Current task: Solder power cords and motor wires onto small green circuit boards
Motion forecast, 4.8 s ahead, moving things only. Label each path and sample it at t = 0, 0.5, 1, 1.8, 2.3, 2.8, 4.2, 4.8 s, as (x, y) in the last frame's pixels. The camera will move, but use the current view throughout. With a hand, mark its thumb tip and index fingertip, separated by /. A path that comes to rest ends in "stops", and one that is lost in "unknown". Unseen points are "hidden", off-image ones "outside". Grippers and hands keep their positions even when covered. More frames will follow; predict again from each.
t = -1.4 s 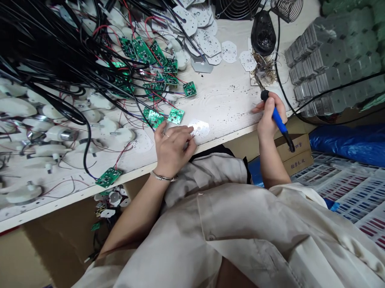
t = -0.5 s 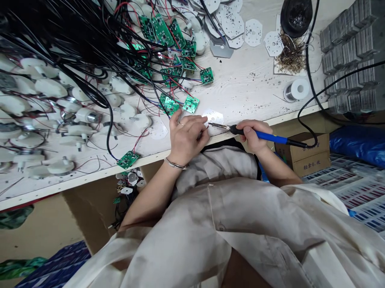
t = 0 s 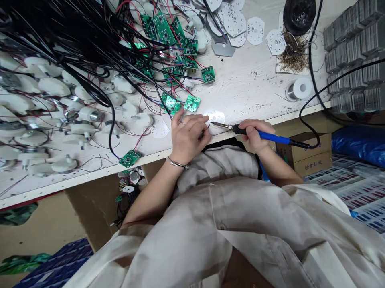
blue soldering iron: (251, 132) (251, 132) (248, 131) (249, 124) (232, 131) (233, 133) (229, 133) (230, 128)
small motor with white housing: hidden hidden hidden hidden hidden (96, 121) (89, 114) (186, 119)
left hand: (206, 128)/(207, 132) (205, 127)/(205, 130) (204, 127)/(206, 129) (203, 126)/(206, 129) (207, 127)/(210, 129) (71, 118)/(75, 113) outside/(25, 102) (209, 128)/(211, 132)
right hand: (247, 126)/(238, 128) (248, 126)/(239, 127) (240, 126)/(232, 128) (245, 128)/(240, 116) (224, 136)/(219, 128) (225, 137)/(222, 129) (223, 135)/(220, 129) (224, 131)/(219, 124)

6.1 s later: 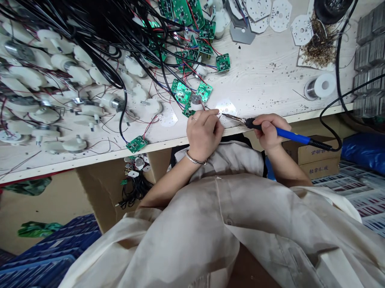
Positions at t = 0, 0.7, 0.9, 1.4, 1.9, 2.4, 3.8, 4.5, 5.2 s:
blue soldering iron: (266, 128) (263, 127) (262, 127) (262, 127) (264, 127) (263, 127) (303, 71) (249, 30) (259, 94)
white LED plate: (226, 110) (226, 110) (226, 110) (226, 110) (226, 110) (226, 110) (180, 125) (160, 129) (160, 129)
small green circuit board with cord: (188, 111) (188, 111) (188, 111) (188, 111) (188, 111) (188, 111) (147, 111) (127, 108) (127, 108)
small green circuit board with cord: (204, 92) (204, 92) (204, 92) (204, 92) (204, 92) (204, 92) (204, 92) (204, 92) (191, 118)
small motor with white housing: (196, 102) (196, 102) (196, 102) (196, 102) (196, 102) (196, 102) (163, 116) (144, 114) (144, 114)
left hand: (216, 121)/(219, 124) (216, 121)/(219, 123) (216, 121)/(219, 123) (216, 120)/(218, 124) (216, 120)/(218, 123) (215, 120)/(218, 123) (169, 135)/(170, 135) (199, 118)/(200, 111) (201, 120)/(194, 117)
right hand: (263, 122)/(249, 123) (260, 122)/(249, 122) (258, 122)/(249, 122) (258, 121)/(249, 122) (259, 121)/(249, 122) (259, 122)/(249, 123) (290, 75)/(292, 60) (240, 48)/(236, 35) (246, 102)/(245, 86)

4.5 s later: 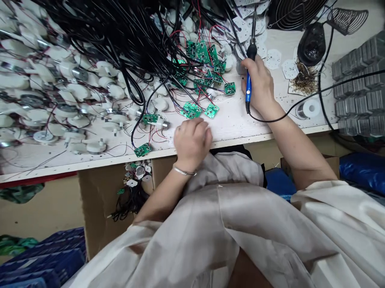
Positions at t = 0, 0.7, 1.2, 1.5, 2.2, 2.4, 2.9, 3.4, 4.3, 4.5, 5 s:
blue soldering iron: (250, 66) (258, 111) (251, 125) (241, 127) (240, 116) (238, 124) (259, 136) (255, 137) (255, 138) stops
white LED plate: hidden (239, 121) (230, 126) (224, 126) (225, 128) (223, 125) (225, 123) stops
small green circuit board with cord: (211, 111) (201, 128) hidden hidden hidden hidden hidden hidden hidden hidden hidden
left hand: (207, 129)/(208, 124) (209, 131)/(203, 129) (213, 130)/(212, 130) (215, 135)/(215, 133) (216, 124)/(214, 127) (216, 125)/(216, 128) (215, 131)/(215, 134) stops
right hand: (243, 77)/(240, 68) (247, 118)/(247, 105) (243, 130)/(239, 121) (240, 134)/(229, 128) (234, 124)/(230, 114) (227, 130)/(225, 119) (261, 130)/(251, 131) (251, 131)/(242, 134) (249, 134)/(243, 135) (248, 136)/(244, 137) (246, 137)/(241, 139)

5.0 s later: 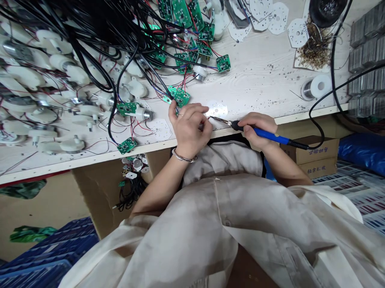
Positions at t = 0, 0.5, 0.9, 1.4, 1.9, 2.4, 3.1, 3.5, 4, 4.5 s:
blue soldering iron: (250, 129) (250, 128) (251, 127) (290, 118) (312, 105) (309, 102) (255, 129) (255, 129) (257, 127) (254, 128)
left hand: (207, 121)/(205, 125) (207, 121)/(205, 125) (207, 122)/(206, 125) (208, 120)/(205, 124) (208, 118)/(207, 122) (212, 121)/(211, 122) stops
right hand: (243, 126)/(238, 128) (244, 125)/(238, 127) (245, 124)/(238, 126) (292, 107)/(279, 105) (320, 92)/(308, 89) (317, 89)/(305, 86) (250, 125)/(243, 126) (252, 124)/(244, 126) (255, 122)/(246, 123) (250, 124)/(243, 126)

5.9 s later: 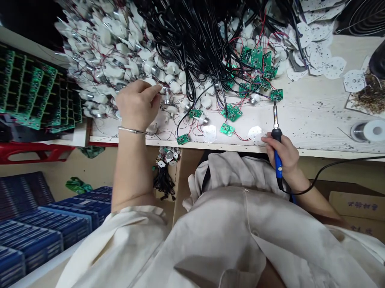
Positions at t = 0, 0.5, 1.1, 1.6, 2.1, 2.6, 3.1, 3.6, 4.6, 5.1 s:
blue soldering iron: (277, 146) (273, 145) (278, 142) (277, 143) (269, 141) (308, 159) (297, 158) (297, 159) (327, 157) (319, 169)
small motor with white housing: (165, 93) hidden hidden (243, 125) (245, 122) (243, 118) stops
right hand: (266, 146)/(264, 138) (265, 144)/(261, 137) (270, 142)/(267, 135) (269, 143)/(265, 135) (259, 137)/(257, 135) (302, 168)/(294, 150) (293, 154)/(279, 151) (292, 154)/(280, 151) (328, 156)/(319, 143) (311, 169)/(317, 160)

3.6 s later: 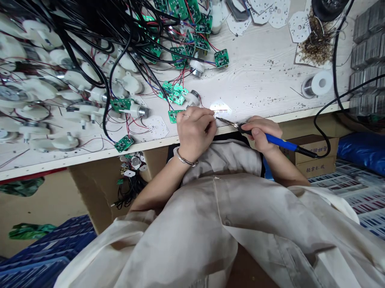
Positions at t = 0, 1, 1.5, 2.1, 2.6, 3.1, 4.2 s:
blue soldering iron: (257, 134) (283, 125) (280, 136) (327, 94) (318, 89) (308, 99) (236, 124)
left hand: (212, 120)/(214, 123) (212, 119)/(213, 123) (213, 120)/(214, 121) (218, 106)/(217, 110) (222, 106)/(217, 112) (215, 111)/(214, 113) (213, 118)/(211, 120)
right hand: (251, 130)/(241, 130) (284, 123)/(275, 111) (274, 138)/(277, 128) (341, 73)/(321, 76) (326, 68)/(311, 72) (315, 79)/(306, 80) (224, 124)/(222, 117)

